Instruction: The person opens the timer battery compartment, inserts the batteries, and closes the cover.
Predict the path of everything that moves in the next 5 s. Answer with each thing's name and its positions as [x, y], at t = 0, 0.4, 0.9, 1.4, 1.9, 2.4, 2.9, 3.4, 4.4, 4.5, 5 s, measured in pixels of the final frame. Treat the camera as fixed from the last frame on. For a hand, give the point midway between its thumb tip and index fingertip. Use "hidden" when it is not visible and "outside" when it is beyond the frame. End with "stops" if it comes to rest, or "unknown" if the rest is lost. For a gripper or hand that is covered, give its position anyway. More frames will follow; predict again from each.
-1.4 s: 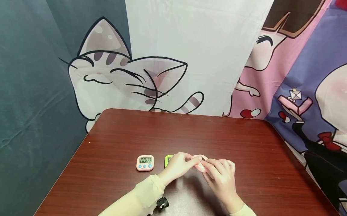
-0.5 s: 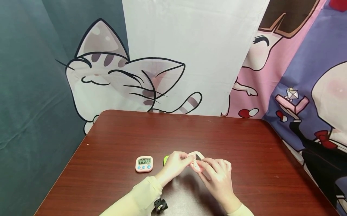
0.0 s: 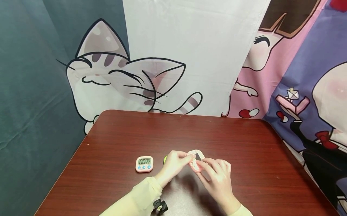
pink digital timer: [196, 161] [194, 161] [192, 166] [191, 176] [190, 177] [191, 177] [191, 177] [190, 177] [188, 174] stops
pink battery cover: hidden hidden [198, 164] [198, 175] stops
left hand: [192, 161] [191, 161] [189, 166] [186, 176] [185, 176] [187, 176] [187, 176] [187, 176] [185, 172] stops
right hand: [196, 168] [193, 169] [201, 161] [195, 172] [193, 176] [194, 176] [194, 176] [194, 175] [195, 171] stops

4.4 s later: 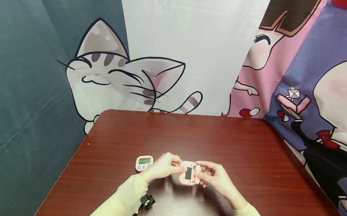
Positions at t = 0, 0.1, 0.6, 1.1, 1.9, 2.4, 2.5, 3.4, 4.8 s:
pink battery cover: [198, 174] [198, 175] [198, 174] [199, 182] [200, 199] stops
right hand: [195, 171] [195, 171] [197, 173] [199, 176] [199, 195] [200, 197] [200, 197] [199, 196] [217, 170]

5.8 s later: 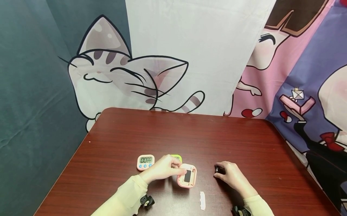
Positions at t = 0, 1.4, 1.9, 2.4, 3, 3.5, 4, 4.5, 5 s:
pink digital timer: [187, 176] [186, 176] [187, 176] [187, 176] [187, 178] [187, 183] stops
small black battery: [217, 170] [196, 181] [194, 185] [193, 184] [192, 180] [192, 185] stops
left hand: [182, 175] [182, 175] [183, 175] [182, 175] [181, 177] [182, 182] [184, 183] stops
right hand: [216, 171] [194, 181] [190, 186] [190, 186] [191, 177] [188, 183] stops

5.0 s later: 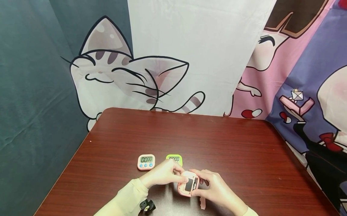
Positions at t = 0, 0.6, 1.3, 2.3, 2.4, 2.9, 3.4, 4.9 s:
pink battery cover: [203, 202] [203, 202] [203, 202] [202, 195] [202, 194] [200, 192] [197, 184] [193, 183]
left hand: [186, 183] [184, 178] [181, 179] [181, 179] [181, 179] [180, 179] [182, 180] [182, 181]
right hand: [189, 184] [191, 179] [196, 190] [201, 199] [200, 198] [197, 194] [197, 182] [193, 180]

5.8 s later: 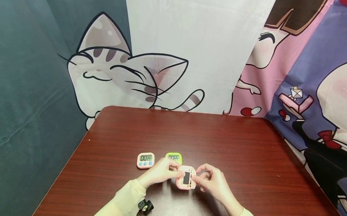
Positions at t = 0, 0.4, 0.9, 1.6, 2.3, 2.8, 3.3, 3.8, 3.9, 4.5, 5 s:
right hand: [194, 177] [194, 179] [195, 180] [195, 179] [194, 179] [193, 183] [194, 185] [195, 185] [195, 185] [194, 180] [194, 180]

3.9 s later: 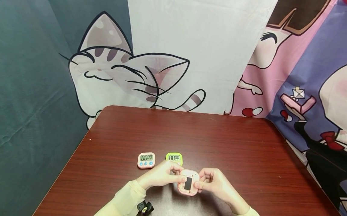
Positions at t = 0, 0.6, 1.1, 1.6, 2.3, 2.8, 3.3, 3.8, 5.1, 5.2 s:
pink digital timer: [188, 182] [188, 178] [188, 177] [189, 177] [190, 184] [191, 185] [193, 174] [194, 172] [200, 164] [200, 165]
left hand: [186, 181] [185, 177] [185, 177] [185, 178] [186, 184] [186, 184] [188, 171] [190, 174] [196, 168] [196, 169]
right hand: [195, 185] [195, 181] [195, 180] [194, 178] [192, 186] [192, 187] [194, 178] [195, 176] [201, 167] [201, 167]

